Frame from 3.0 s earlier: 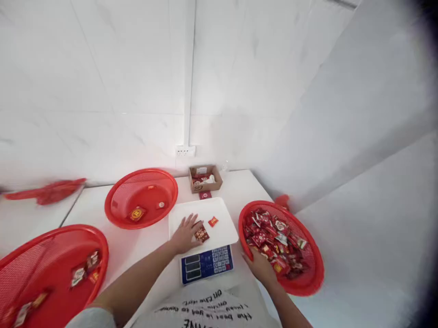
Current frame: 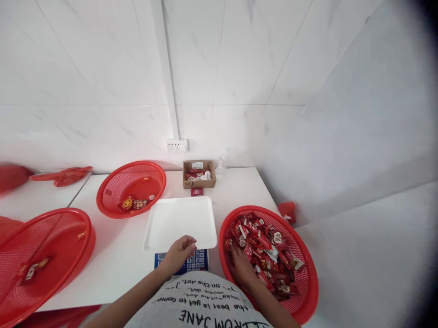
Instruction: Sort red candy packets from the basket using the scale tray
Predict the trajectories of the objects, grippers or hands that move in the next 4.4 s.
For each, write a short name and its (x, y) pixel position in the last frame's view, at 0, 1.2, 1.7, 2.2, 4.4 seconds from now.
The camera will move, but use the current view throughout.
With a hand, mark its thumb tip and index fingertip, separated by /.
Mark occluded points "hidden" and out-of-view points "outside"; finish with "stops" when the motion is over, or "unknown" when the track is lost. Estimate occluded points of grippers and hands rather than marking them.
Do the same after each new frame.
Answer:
red candy packet with white circle: hidden hidden (184, 234) (171, 215) (171, 215)
dark red candy packet: hidden (241, 230) (198, 232) (182, 229) (182, 229)
red candy packet with white emblem: hidden hidden (182, 248) (163, 236) (160, 231)
left hand: (195, 245)/(196, 244) (221, 248)/(220, 237) (191, 232)/(192, 231) (173, 228)/(161, 213) (187, 248)/(186, 230)
right hand: (233, 263)/(229, 245) (236, 226)/(235, 224) (204, 228)/(204, 224) (202, 241)/(202, 233) (226, 252)/(226, 245)

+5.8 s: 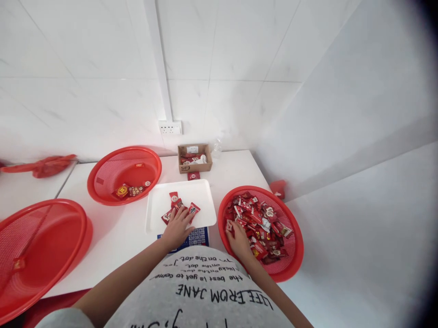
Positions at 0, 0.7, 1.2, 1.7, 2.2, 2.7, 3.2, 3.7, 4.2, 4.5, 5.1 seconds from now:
dark red candy packet: (183, 209) (183, 209) (182, 202) (185, 204) (184, 202) (182, 200) (181, 195) stops
red candy packet with black lettering: (194, 210) (192, 213) (195, 217) (194, 212) (195, 213) (181, 212) (177, 208) (182, 207) (188, 211) (188, 211) (186, 217)
left hand: (193, 226)/(195, 213) (188, 223)/(189, 208) (185, 216)/(186, 203) (190, 209)/(184, 193) (193, 218)/(195, 203) (183, 216)/(182, 206) (170, 182)/(157, 167) (184, 205)/(182, 193) (190, 211)/(189, 198) (191, 210)/(190, 198) (181, 207)/(178, 196)

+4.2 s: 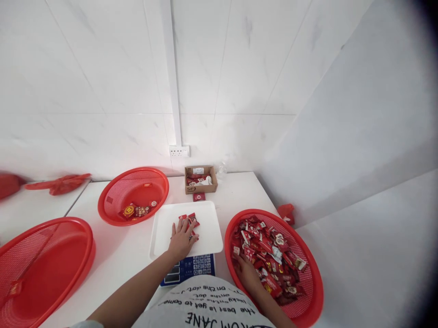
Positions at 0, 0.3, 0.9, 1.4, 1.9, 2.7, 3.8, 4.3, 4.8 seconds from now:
red candy packet with white circle: (183, 218) (183, 218) hidden hidden (173, 227) hidden (176, 231) stops
small red candy packet with white label: (236, 251) (236, 251) (235, 253) (235, 253) (235, 254) (236, 256) (244, 239) (244, 256) (192, 250)
left hand: (196, 235)/(195, 221) (197, 234)/(196, 220) (187, 230)/(184, 218) (190, 244)/(188, 226) (200, 238)/(198, 221) (182, 215)/(176, 206) (116, 200)/(99, 193) (92, 213)/(73, 209) (162, 245)/(167, 236)
right hand: (237, 266)/(234, 254) (237, 265)/(234, 254) (236, 260)/(233, 257) (238, 259)/(234, 257) (238, 260)/(234, 259) (239, 261)/(236, 262) (245, 248)/(244, 247) (243, 261)/(244, 260) (192, 258)/(190, 258)

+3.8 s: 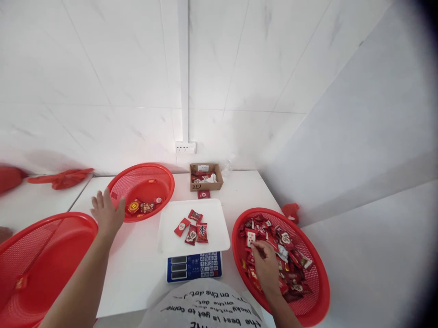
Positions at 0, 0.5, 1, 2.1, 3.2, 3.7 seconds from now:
small red candy packet with white label: (251, 238) (250, 254) (200, 247) (191, 223) stops
left hand: (124, 196)/(106, 189) (99, 209)/(79, 204) (172, 243)/(175, 234) (173, 245)/(174, 244) (177, 220)/(177, 207) (90, 228)/(113, 210)
right hand: (254, 247)/(253, 245) (251, 260)/(251, 259) (202, 256)/(200, 256) (208, 226)/(196, 219) (236, 262)/(242, 251) (235, 261)/(242, 252)

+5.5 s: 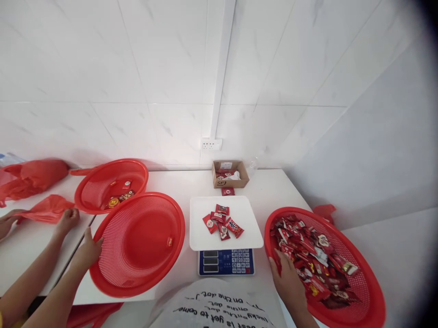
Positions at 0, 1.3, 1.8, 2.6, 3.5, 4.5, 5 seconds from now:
red candy packet with white circle: (210, 223) (208, 217) (208, 222) (209, 233) (211, 215) (224, 207) hidden
red candy packet with white emblem: (223, 231) (223, 230) (212, 226) (196, 218) (170, 235) stops
red candy packet with black lettering: (234, 228) (234, 228) (234, 228) (234, 228) (234, 228) (228, 211) hidden
small red candy packet with white label: (218, 217) hidden hidden (191, 208) (171, 250) stops
left hand: (100, 234)/(89, 224) (229, 237)/(226, 215) (227, 231)/(228, 224) (198, 211)/(197, 206) (236, 227)/(227, 207) (232, 211)/(225, 203) (181, 222)/(173, 215)

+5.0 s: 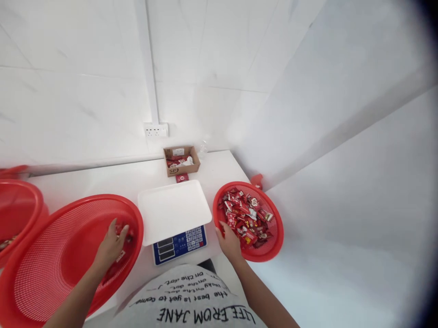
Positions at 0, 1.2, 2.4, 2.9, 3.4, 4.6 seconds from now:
red and white candy packet: hidden hidden (224, 209) (176, 205) stops
left hand: (127, 224)/(117, 218) (202, 226)/(194, 217) (187, 236)/(185, 225) (180, 239)/(181, 219) (182, 229)/(181, 214) (174, 238)/(174, 226)
right hand: (219, 228)/(220, 221) (227, 208)/(228, 196) (219, 211)/(216, 211) (220, 207)/(219, 202) (226, 210)/(227, 200) (231, 211)/(229, 210)

